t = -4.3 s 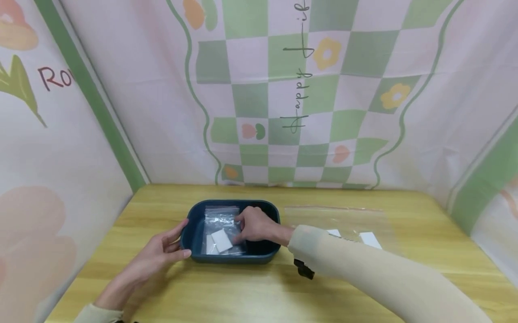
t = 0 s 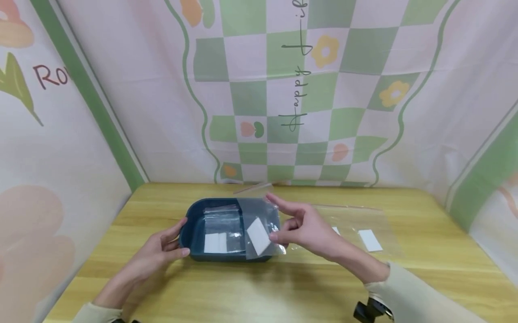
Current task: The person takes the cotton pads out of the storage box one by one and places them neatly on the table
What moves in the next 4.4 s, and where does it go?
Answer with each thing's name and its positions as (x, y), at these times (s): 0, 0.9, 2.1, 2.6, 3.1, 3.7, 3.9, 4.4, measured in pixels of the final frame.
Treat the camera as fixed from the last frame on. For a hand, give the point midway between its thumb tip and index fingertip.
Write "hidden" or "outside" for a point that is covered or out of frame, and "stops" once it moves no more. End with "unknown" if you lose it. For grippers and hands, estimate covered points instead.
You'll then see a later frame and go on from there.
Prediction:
clear zip bag with white cotton pad: (261, 223) (308, 264) (316, 285) stops
right hand: (279, 215) (324, 253) (335, 276) (337, 276) (335, 276) (336, 276) stops

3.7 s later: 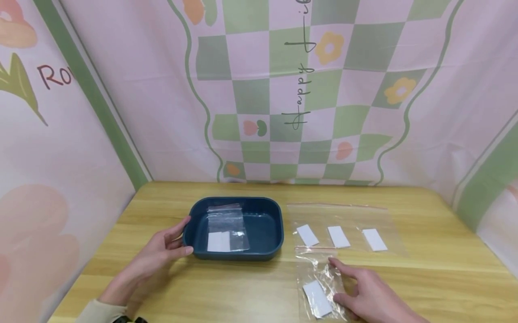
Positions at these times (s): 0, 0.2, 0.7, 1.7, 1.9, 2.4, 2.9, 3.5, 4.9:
right hand: (339, 276) (340, 276) (343, 276) (306, 230) (287, 223) (252, 222) (252, 234) (250, 230) (237, 224)

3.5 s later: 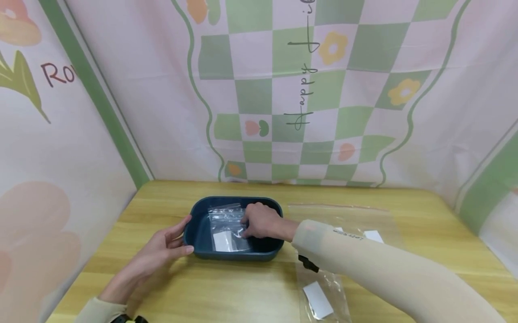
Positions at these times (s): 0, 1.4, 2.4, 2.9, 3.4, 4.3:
clear zip bag with white cotton pad: (229, 228) (222, 229) (239, 221) (262, 216) (301, 231) (355, 285)
right hand: (251, 230) (238, 224) (249, 214) (272, 206) (315, 224) (375, 271)

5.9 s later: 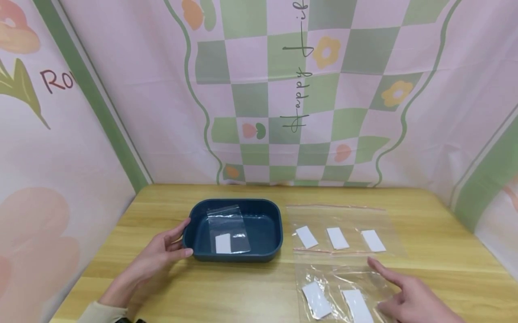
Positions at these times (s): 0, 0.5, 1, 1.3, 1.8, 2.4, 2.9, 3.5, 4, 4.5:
right hand: (380, 280) (379, 283) (385, 285) (386, 287) (385, 278) (298, 224) (255, 224) (250, 231) (253, 232) (251, 228)

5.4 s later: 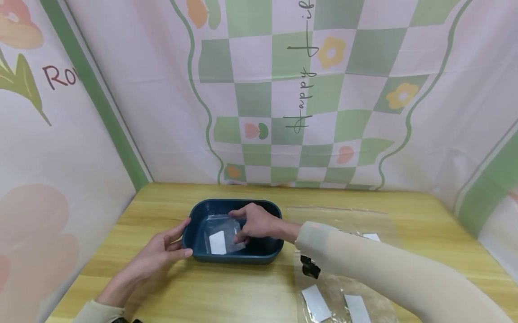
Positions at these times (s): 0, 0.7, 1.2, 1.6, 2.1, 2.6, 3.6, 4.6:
clear zip bag with white cotton pad: (223, 234) (235, 226) (269, 221) (314, 235) (361, 267) (396, 292) (407, 295) (406, 297)
right hand: (242, 228) (246, 218) (284, 216) (326, 226) (381, 254) (420, 277) (430, 287) (426, 280)

